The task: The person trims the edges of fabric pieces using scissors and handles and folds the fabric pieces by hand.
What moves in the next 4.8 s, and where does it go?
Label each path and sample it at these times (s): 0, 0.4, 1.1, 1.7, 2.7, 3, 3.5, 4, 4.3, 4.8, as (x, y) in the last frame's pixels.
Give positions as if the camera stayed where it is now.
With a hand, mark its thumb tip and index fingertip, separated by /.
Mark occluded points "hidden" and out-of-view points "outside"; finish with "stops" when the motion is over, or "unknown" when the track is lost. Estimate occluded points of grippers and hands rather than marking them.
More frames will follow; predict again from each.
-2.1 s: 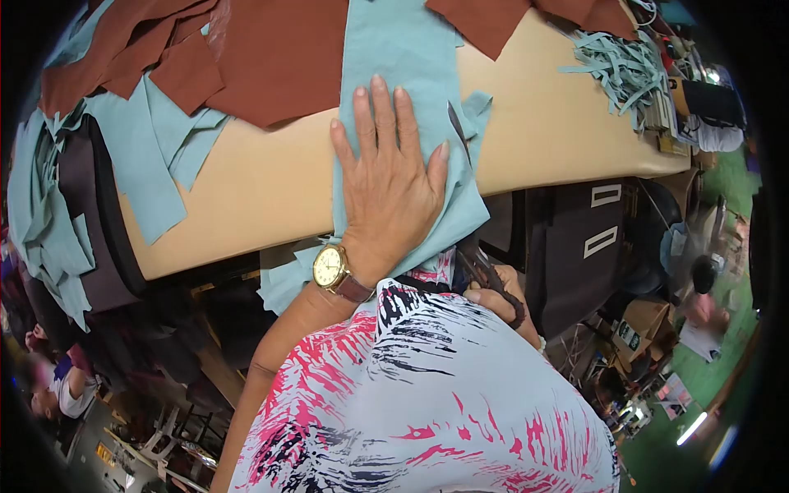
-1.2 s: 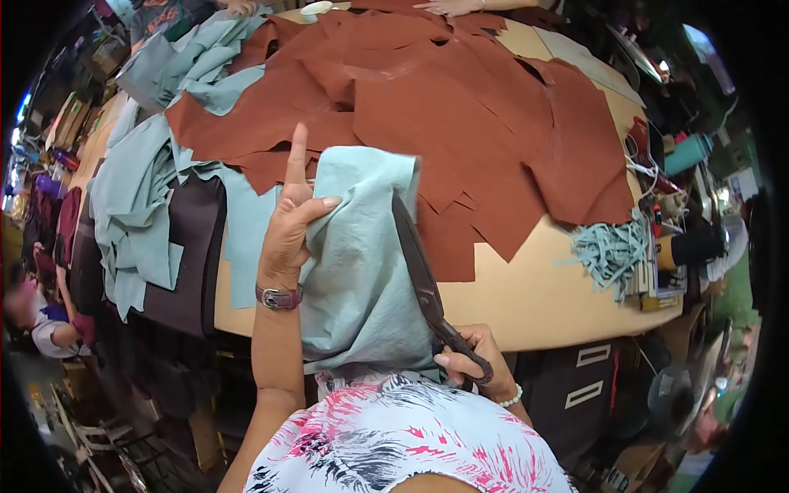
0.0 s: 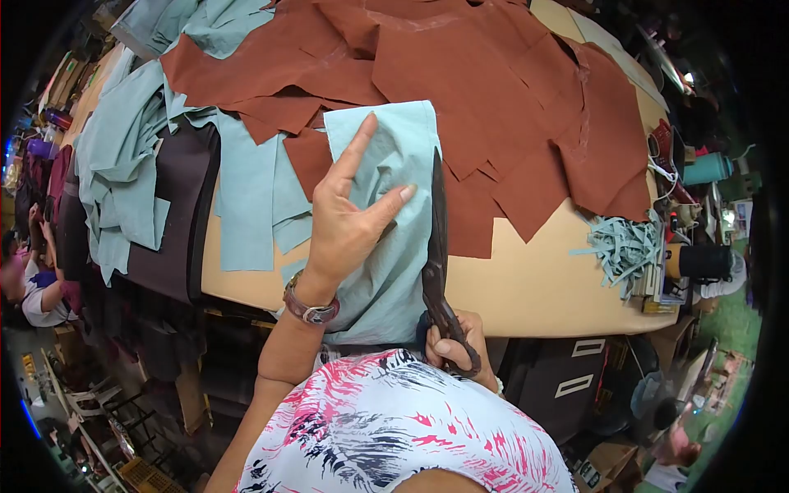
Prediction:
light teal fabric panel: (388, 253) (397, 257) (401, 260) (405, 263) (423, 224) (425, 225) (425, 226) (395, 226) (399, 233) (414, 196)
large dark tailor's scissors: (434, 277) (436, 271) (437, 270) (440, 272) (455, 248) (454, 250) (452, 254) (450, 264) (446, 264) (452, 259)
left hand: (406, 191)/(376, 120) (414, 204)/(384, 129) (416, 206)/(385, 128) (421, 212)/(392, 133) (433, 240)/(416, 158) (432, 239)/(416, 159) (430, 244)/(416, 162) (401, 156)/(402, 79) (410, 186)/(396, 99) (405, 224)/(409, 120)
right hand: (433, 344)/(431, 338) (428, 338)/(426, 329) (416, 332)/(429, 336) (429, 350)/(432, 340) (436, 327)/(437, 314) (430, 323)/(436, 319) (425, 318)/(434, 322) (434, 335)/(444, 334) (443, 352)/(440, 337) (442, 344)/(438, 324)

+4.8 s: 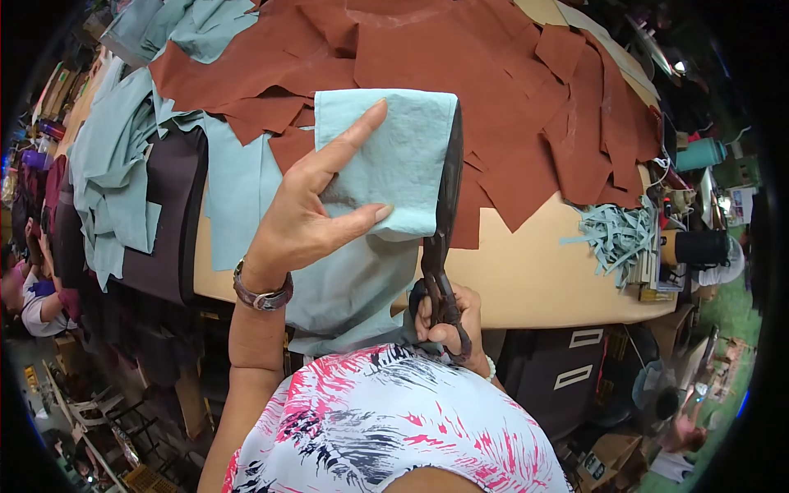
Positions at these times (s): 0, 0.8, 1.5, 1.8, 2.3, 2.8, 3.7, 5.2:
light teal fabric panel: (388, 185) (399, 192) (403, 198) (403, 200) (385, 206) (357, 157) (381, 186) (393, 194)
large dark tailor's scissors: (435, 249) (440, 252) (441, 258) (441, 260) (432, 249) (421, 202) (435, 216) (434, 222)
left hand: (381, 213)/(380, 110) (390, 222)/(390, 118) (391, 226)/(392, 121) (391, 226)/(388, 121) (377, 171)/(360, 101) (361, 84)/(335, 19) (389, 162)/(355, 63) (392, 160)/(368, 74)
right hand: (426, 335)/(424, 316) (429, 341)/(427, 312) (428, 348)/(427, 323) (420, 347)/(428, 326) (406, 319)/(425, 317) (405, 285)/(422, 278) (420, 303)/(411, 259) (403, 282)/(424, 283)

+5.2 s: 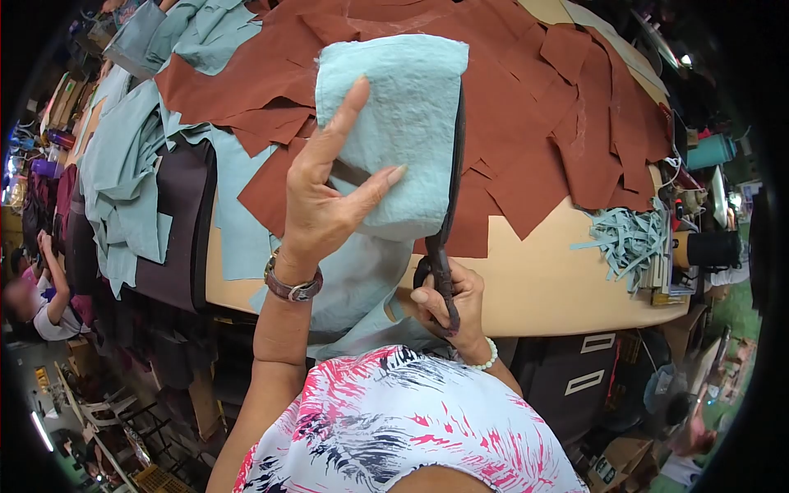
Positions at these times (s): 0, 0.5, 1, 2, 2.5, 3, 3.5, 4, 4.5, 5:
light teal fabric panel: (394, 210) (404, 226) (405, 226) (321, 269) (331, 273) (329, 269) (411, 307) (319, 172) (208, 163) (241, 182)
large dark tailor's scissors: (439, 234) (454, 233) (447, 232) (517, 213) stops
long teal fabric strip: hidden hidden hidden (361, 209) (484, 275) hidden hidden hidden hidden hidden
left hand: (394, 174)/(365, 89) (401, 205)/(378, 117) (401, 204)/(374, 120) (217, 197)/(233, 131) (221, 204)/(238, 136) (264, 207)/(265, 144) (444, 253)/(453, 96) (186, 4)/outside (154, 262)/(168, 232) (186, 181)/(178, 145)
right hand: (408, 295)/(430, 295) (420, 287)/(430, 271) (415, 278)/(433, 277) (405, 228)/(431, 168) (514, 256)/(501, 244) (696, 218)/(695, 200) (558, 187)/(521, 145) (613, 35)/(602, 25) (517, 206)/(500, 191) (469, 168)/(483, 153)

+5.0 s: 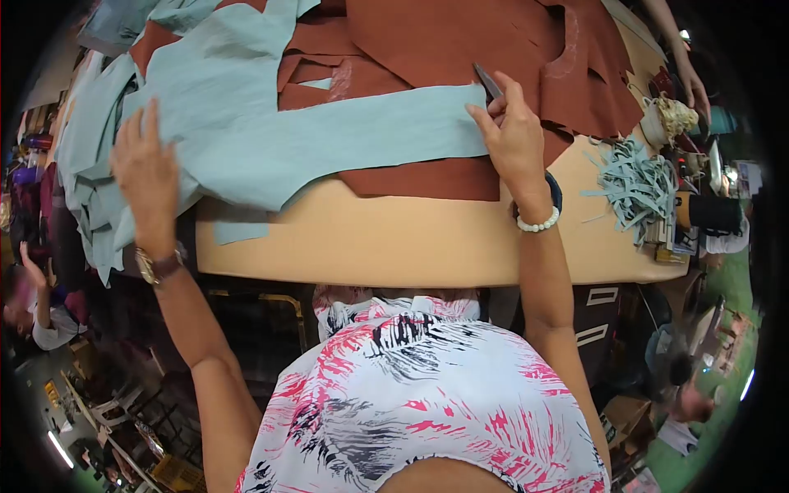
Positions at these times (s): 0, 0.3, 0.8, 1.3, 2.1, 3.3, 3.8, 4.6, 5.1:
light teal fabric panel: (228, 129) (230, 129) (240, 130) (248, 129) (251, 131) (261, 126) (267, 136) (271, 142) (277, 152)
large dark tailor's scissors: (493, 89) (528, 148) (554, 201) (511, 241) (503, 240) (504, 250) (505, 253) (501, 266) (503, 265)
left hand: (166, 141)/(156, 102) (456, 167)/(472, 138) (468, 155)/(481, 142) (472, 167)/(484, 157) (475, 179)/(486, 170) (478, 185)/(488, 176) (483, 217)/(499, 206) (482, 221)/(497, 211) (488, 252)/(501, 240)
right hand: (478, 106)/(492, 92) (537, 187)/(546, 175) (533, 257)/(544, 260) (503, 308)/(513, 309) (490, 292)/(499, 295) (490, 304)/(500, 309) (495, 301)/(499, 307) (484, 311)/(492, 317) (483, 307)/(491, 312)

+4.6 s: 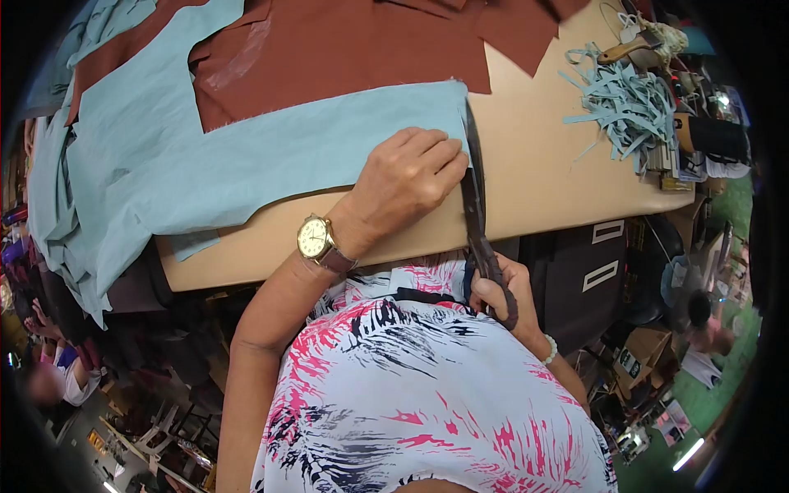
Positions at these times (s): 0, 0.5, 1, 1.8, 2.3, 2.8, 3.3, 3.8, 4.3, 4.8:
light teal fabric panel: (166, 158) (168, 167) (173, 171) (164, 161) (137, 167) (132, 174) (101, 197) (118, 206) (65, 256) (161, 109)
large dark tailor's scissors: (476, 222) (478, 220) (480, 232) (522, 207) (556, 115) (550, 119) stops
short teal fabric strip: hidden hidden hidden (484, 132) (484, 132) (580, 80) hidden hidden hidden hidden
left hand: (442, 173)/(458, 156) (456, 209)/(468, 192) (458, 219)/(472, 200) (454, 210)/(466, 197) (445, 198)/(455, 178) (448, 201)/(440, 181) (122, 229)/(104, 228) (112, 297)/(111, 296) unknown
right hand: (464, 278)/(477, 282) (461, 275)/(474, 278) (464, 289)/(478, 292) (498, 280)/(511, 288) (548, 168)/(564, 160) (589, 84)/(583, 76) (480, 60)/(484, 47) (399, 185)/(411, 183) (316, 305)/(372, 280) (429, 161)/(435, 147)

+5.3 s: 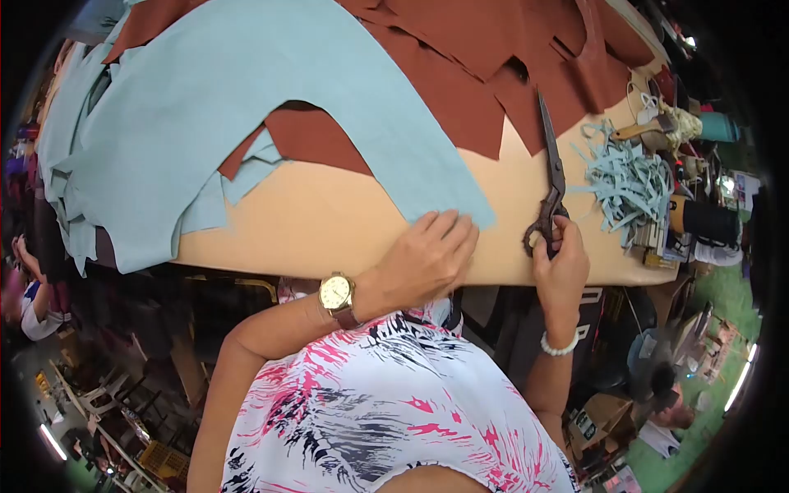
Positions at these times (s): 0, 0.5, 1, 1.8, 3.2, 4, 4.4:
light teal fabric panel: (234, 80) (265, 84) (282, 89) (282, 98) (281, 116) (285, 117) (287, 118)
large dark tailor's scissors: (556, 185) (540, 269) (517, 290) (516, 286) (510, 282) (508, 286) (507, 288)
left hand: (461, 263)/(472, 227) (468, 239)/(482, 211) (469, 252)/(484, 231) (477, 254)/(481, 237) (469, 265)/(483, 250) (472, 277)/(485, 260) (471, 278)/(484, 261)
right hand: (544, 240)/(556, 226) (533, 331)/(550, 329) (517, 367)/(532, 351) (513, 362)/(531, 343) (513, 358)/(531, 342) (504, 355)/(522, 342) (502, 352)/(521, 347)

